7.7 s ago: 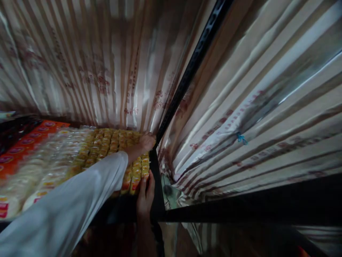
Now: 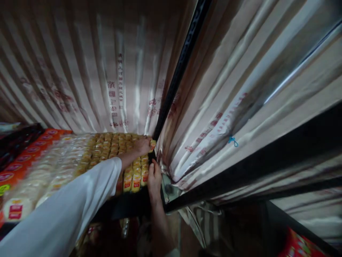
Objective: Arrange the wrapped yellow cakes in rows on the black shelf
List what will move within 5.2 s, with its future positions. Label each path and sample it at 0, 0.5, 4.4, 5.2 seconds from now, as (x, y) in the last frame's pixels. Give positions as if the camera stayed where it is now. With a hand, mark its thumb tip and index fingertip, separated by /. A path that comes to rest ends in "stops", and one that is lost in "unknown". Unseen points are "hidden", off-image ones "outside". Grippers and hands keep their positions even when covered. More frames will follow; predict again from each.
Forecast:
wrapped yellow cake: (152, 144) (151, 145) (146, 149) hidden
wrapped yellow cake: hidden hidden (98, 240) (146, 167)
left hand: (151, 146)/(153, 143) (150, 147)/(149, 145) (91, 246)/(93, 242) (144, 164)/(146, 158)
right hand: (153, 164)/(152, 159) (154, 150)/(149, 148) (97, 246)/(100, 239) (147, 172)/(149, 164)

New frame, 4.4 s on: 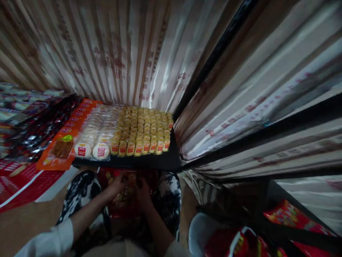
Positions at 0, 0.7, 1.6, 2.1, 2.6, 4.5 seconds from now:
wrapped yellow cake: (131, 181) (171, 138) (175, 128) (175, 128) (176, 129) (171, 127)
left hand: (130, 182)/(130, 180) (173, 133)/(173, 129) unknown
right hand: (134, 182)/(135, 179) (175, 139)/(176, 134) (177, 131)/(172, 129) (178, 129)/(171, 131) (179, 130)/(172, 132) (122, 179)/(121, 177)

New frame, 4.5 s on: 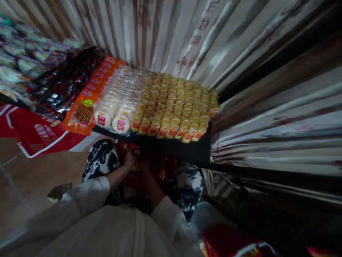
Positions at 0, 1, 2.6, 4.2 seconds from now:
wrapped yellow cake: hidden (172, 156) (220, 119) (214, 116)
left hand: (136, 155)/(136, 151) (173, 157)/(172, 152) (222, 114)/(222, 114) unknown
right hand: (139, 156)/(138, 152) (178, 162)/(176, 152) (216, 125)/(213, 120) (148, 159)/(144, 157)

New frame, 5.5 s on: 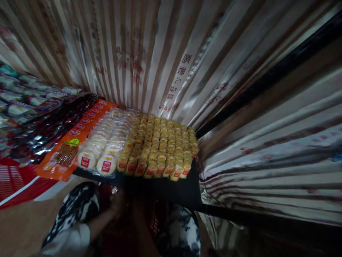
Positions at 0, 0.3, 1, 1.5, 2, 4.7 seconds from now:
wrapped yellow cake: hidden hidden (155, 203) (204, 170) (207, 158) (193, 156)

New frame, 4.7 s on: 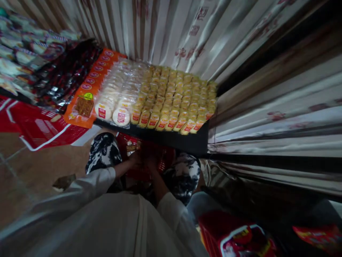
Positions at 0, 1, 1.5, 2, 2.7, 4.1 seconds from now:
wrapped yellow cake: hidden hidden (142, 151) (159, 151) (210, 127) hidden
right hand: (144, 153)/(143, 151) (152, 158)/(149, 154) (147, 159)/(145, 152) unknown

